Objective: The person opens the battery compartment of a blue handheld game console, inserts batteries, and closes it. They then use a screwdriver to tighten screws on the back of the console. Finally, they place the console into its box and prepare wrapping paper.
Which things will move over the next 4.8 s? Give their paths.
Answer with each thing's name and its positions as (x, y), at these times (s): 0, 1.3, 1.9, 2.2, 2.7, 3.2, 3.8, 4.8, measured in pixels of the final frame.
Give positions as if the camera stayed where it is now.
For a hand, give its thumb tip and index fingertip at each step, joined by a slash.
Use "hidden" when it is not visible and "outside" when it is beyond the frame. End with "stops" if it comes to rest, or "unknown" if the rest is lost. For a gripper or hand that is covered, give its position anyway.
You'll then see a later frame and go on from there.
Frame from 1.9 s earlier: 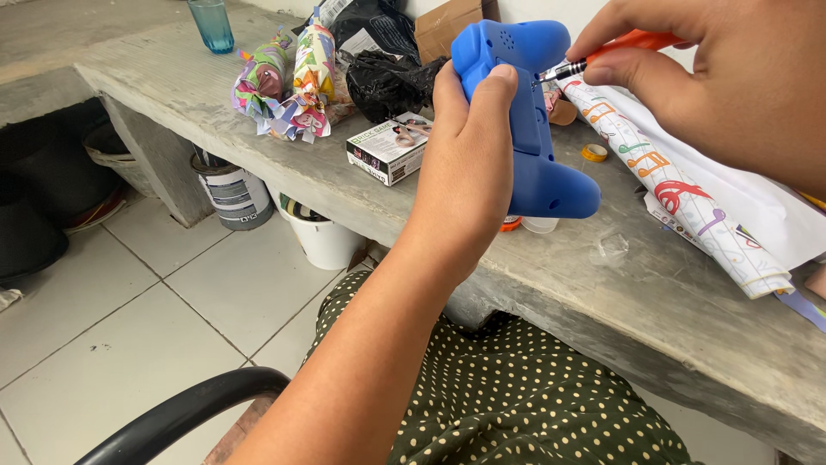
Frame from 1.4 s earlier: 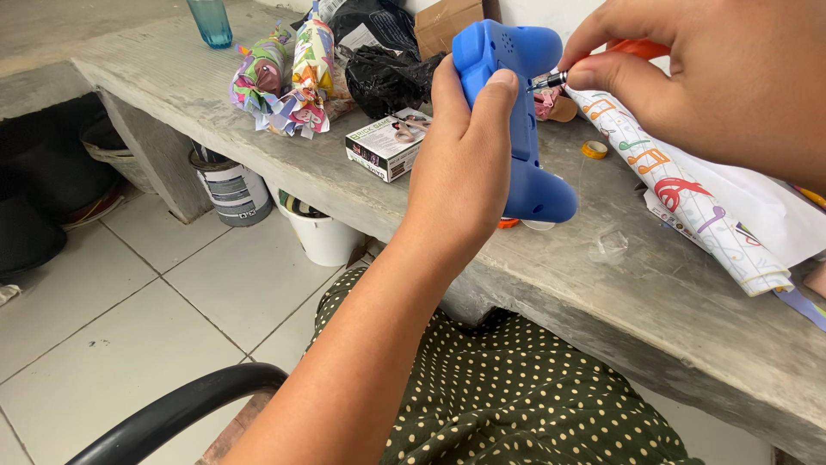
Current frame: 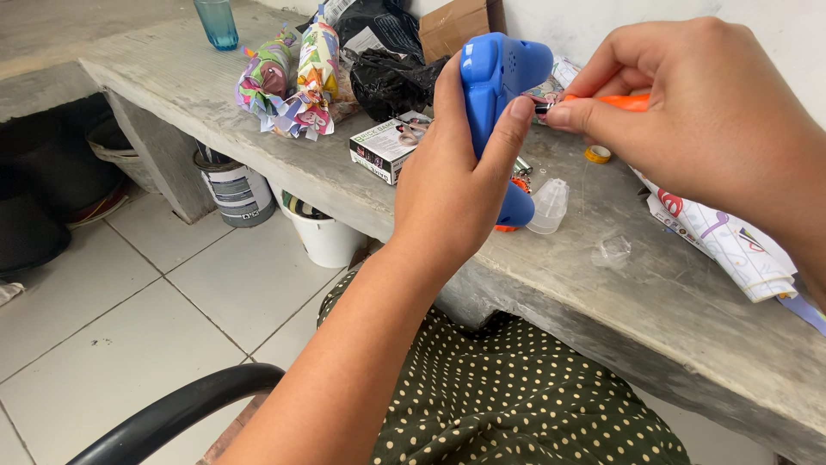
blue handheld game console: (490, 114) (482, 114) (479, 100) (480, 104) (477, 105) (473, 101) (476, 98) (476, 94)
orange screwdriver: (607, 103) (598, 104) (572, 108) (579, 107) (565, 106) (573, 106) (558, 110) (586, 102)
left hand: (525, 105)/(459, 48) (510, 111)/(444, 49) (506, 104)/(446, 34) (506, 106)/(444, 41) (506, 110)/(450, 38) (493, 106)/(433, 47) (501, 107)/(441, 35) (498, 98)/(432, 31)
right hand: (554, 117)/(580, 110) (547, 109)/(579, 107) (547, 128)/(564, 117) (539, 119)/(579, 107) (543, 103)/(552, 138) (533, 123)/(575, 104) (540, 94)/(550, 133) (533, 104)/(559, 118)

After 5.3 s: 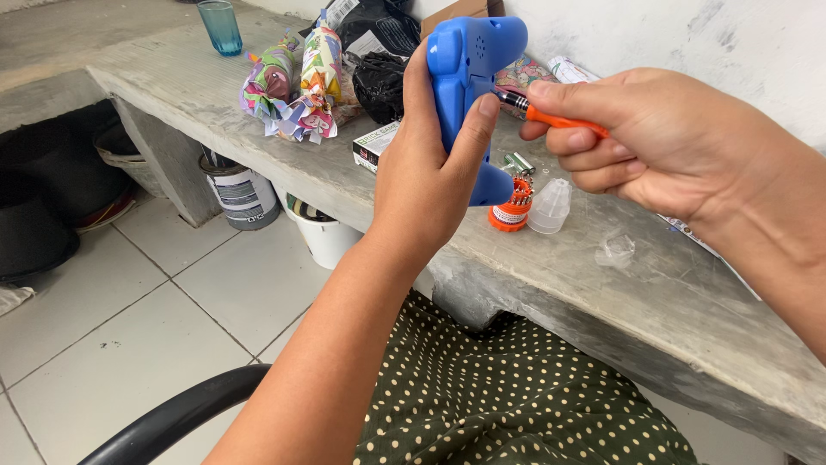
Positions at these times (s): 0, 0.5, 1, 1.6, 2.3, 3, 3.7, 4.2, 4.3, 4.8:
blue handheld game console: (470, 98) (473, 107) (494, 100) (510, 109) (505, 99) (509, 105) (504, 129) (485, 127) (485, 129) (483, 133)
orange screwdriver: (558, 118) (601, 69) (605, 22) (598, 67) (623, 40) (614, 25) (612, 82) (589, 135) (559, 140) (567, 171)
left hand: (490, 101)/(426, 36) (450, 73)/(426, 49) (466, 59)/(451, 42) (471, 58)/(484, 44) (469, 45)/(469, 35) (486, 49)/(473, 29) (512, 88)/(467, 51) (512, 122)/(454, 62) (511, 127)/(456, 65) (507, 140)/(458, 67)
right hand: (545, 90)/(537, 131) (564, 70)/(567, 74) (577, 39)/(586, 15) (546, 100)/(551, 68) (586, 25)/(588, 46) (598, 37)/(590, 28) (575, 86)/(577, 70) (556, 130)/(553, 127) (556, 132)/(552, 133) (550, 140)/(555, 160)

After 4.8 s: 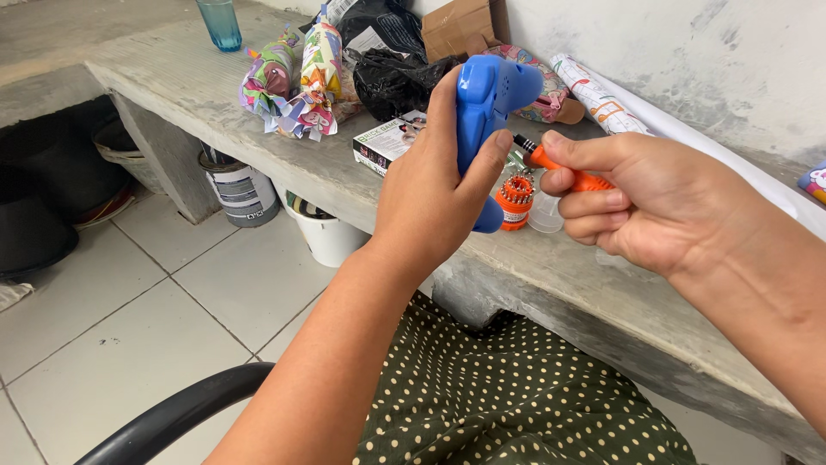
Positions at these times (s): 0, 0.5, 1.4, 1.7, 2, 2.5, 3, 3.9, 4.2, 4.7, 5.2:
blue handheld game console: (484, 129) (490, 114) (499, 116) (499, 120) (498, 124) (483, 136) (433, 179) (471, 199) (522, 157) (589, 170) (583, 182)
orange screwdriver: (568, 168) (607, 56) (603, 56) (596, 65) (596, 74) (589, 130) (549, 163) (571, 138) (725, 33) (787, 152) hidden
orange screwdriver bit holder: (514, 203) (514, 203) (514, 203) (514, 203) (514, 203) (514, 203) (512, 205) (530, 165) (665, 81) (759, 166) outside
left hand: (508, 136)/(459, 63) (488, 74)/(464, 43) (498, 75)/(472, 47) (497, 80)/(470, 48) (505, 85)/(470, 45) (506, 125)/(454, 70) (409, 142)/(397, 152) (443, 175)/(453, 184) (489, 133)/(509, 146) (559, 144)/(577, 157) (594, 147)/(579, 156)
right hand: (551, 136)/(555, 156) (569, 60)/(576, 54) (577, 68)/(585, 55) (570, 79)/(577, 59) (565, 86)/(572, 71) (552, 129)/(558, 124) (507, 224)/(541, 167) (524, 180)/(559, 137) (667, 87)/(698, 62) (735, 186)/(792, 180) (782, 238)/(816, 235)

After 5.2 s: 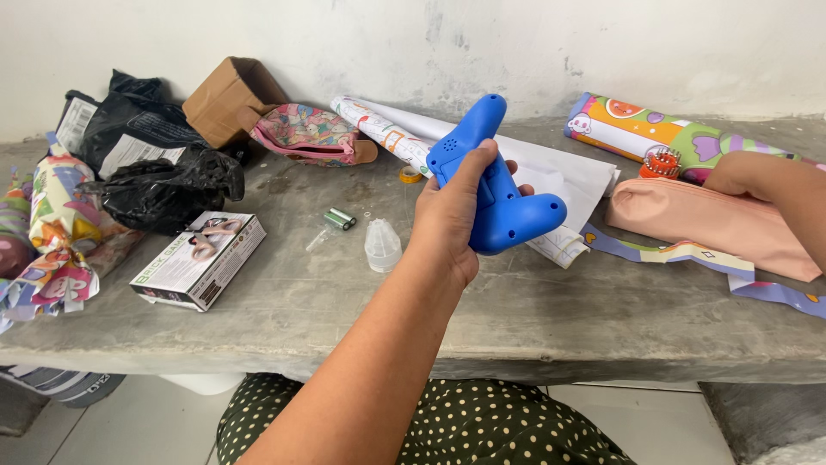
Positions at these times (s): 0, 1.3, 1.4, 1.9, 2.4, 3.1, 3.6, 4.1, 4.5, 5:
blue handheld game console: (490, 181) (465, 195) (460, 194) (453, 173) (444, 163) (419, 127) (419, 100) (428, 100) (431, 96) (433, 92)
music-print wrapping paper roll: (426, 145) (642, 114) (666, 110) (561, 110) stops
Brick Game box with open flap: (552, 214) (552, 214) (552, 214) (662, 203) (713, 157) hidden (678, 155) (668, 152) (665, 153) (660, 156)
left hand: (490, 146)/(484, 154) (441, 161)/(457, 175) (430, 162)/(454, 174) (443, 144)/(435, 160) (441, 202)/(424, 148) (412, 102)/(417, 110) (430, 101)/(418, 88) (438, 100)/(424, 92) (439, 101)/(424, 95) (445, 100)/(427, 96)
right hand: (691, 198)/(719, 190) (758, 156)/(790, 136) (806, 138)/outside (631, 211)/(666, 158) (766, 117)/(663, 112) (752, 121)/(668, 119) (746, 122)/(660, 119) (743, 121)/(658, 119) (742, 120)/(656, 117) (737, 120)/(650, 119)

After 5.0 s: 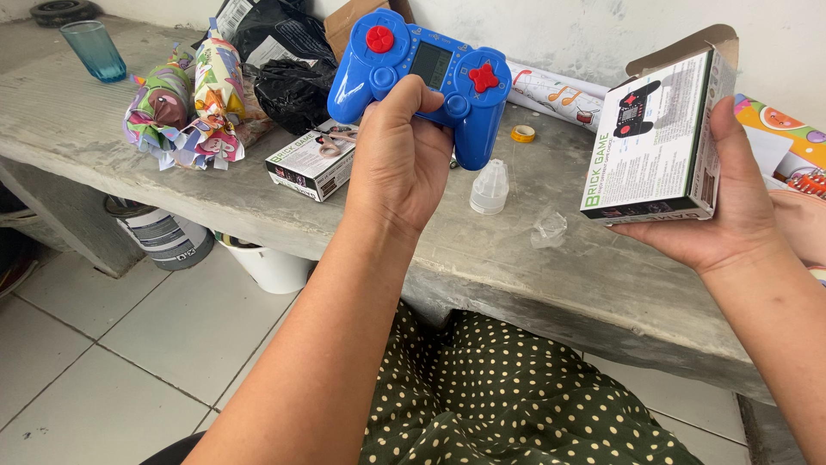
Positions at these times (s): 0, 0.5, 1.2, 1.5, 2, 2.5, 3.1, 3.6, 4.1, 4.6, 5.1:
blue handheld game console: (422, 80) (427, 89) (423, 85) (422, 86) (423, 89) (419, 92) (421, 93) (420, 94) (421, 84) (531, 114) (575, 131)
Brick Game box with open flap: (656, 134) (654, 136) (654, 136) (652, 137) (651, 137) (652, 135) (647, 134) (647, 134) (645, 137) (632, 202) (638, 212)
left hand: (435, 89)/(416, 85) (439, 96)/(425, 91) (437, 96)/(418, 90) (432, 93)/(416, 87) (427, 94)/(420, 87) (429, 100)/(414, 93) (426, 99)/(417, 90) (426, 99)/(417, 90) (423, 83)/(421, 77) (534, 89)/(524, 94) (587, 135)/(569, 120)
right hand: (733, 99)/(645, 101) (731, 98)/(644, 100) (728, 100)/(642, 102) (725, 103)/(641, 101) (726, 102)/(644, 103) (726, 101)/(639, 100) (716, 103)/(633, 100) (716, 106)/(635, 101) (668, 138)/(626, 110) (634, 241)/(610, 199) (686, 169)/(688, 126)

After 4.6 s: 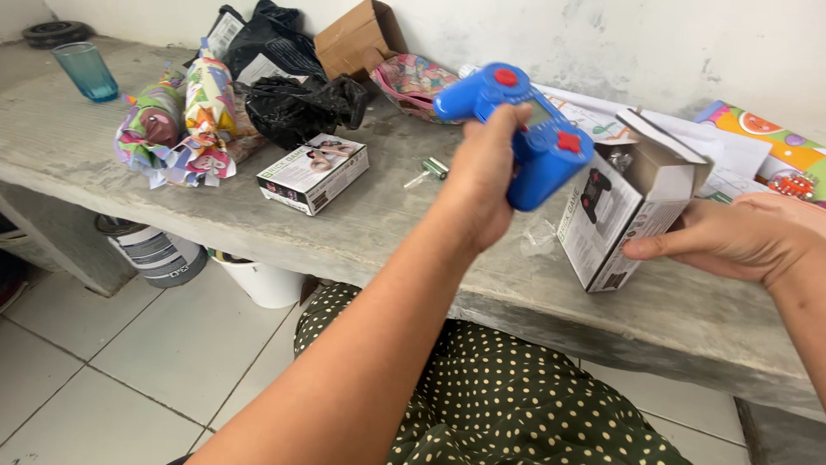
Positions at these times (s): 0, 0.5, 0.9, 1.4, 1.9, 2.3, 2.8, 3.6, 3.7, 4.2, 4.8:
blue handheld game console: (523, 127) (567, 143) (561, 116) (554, 103) (556, 102) (555, 105) (556, 105) (553, 110) (553, 111) (544, 107) (552, 109)
left hand: (525, 102)/(516, 107) (578, 146)/(560, 131) (576, 119)/(564, 108) (569, 107)/(558, 103) (574, 106)/(555, 98) (568, 107)/(552, 102) (575, 103)/(550, 97) (563, 104)/(548, 104) (562, 103)/(550, 104) (555, 100)/(537, 92) (558, 107)/(546, 105)
right hand: (629, 249)/(604, 207) (677, 178)/(677, 135) (682, 161)/(670, 135) (684, 157)/(670, 138) (683, 159)/(668, 136) (681, 160)/(671, 137) (682, 159)/(670, 138) (686, 143)/(674, 139) (686, 144)/(673, 137) (689, 141)/(674, 137) (697, 138)/(676, 137)

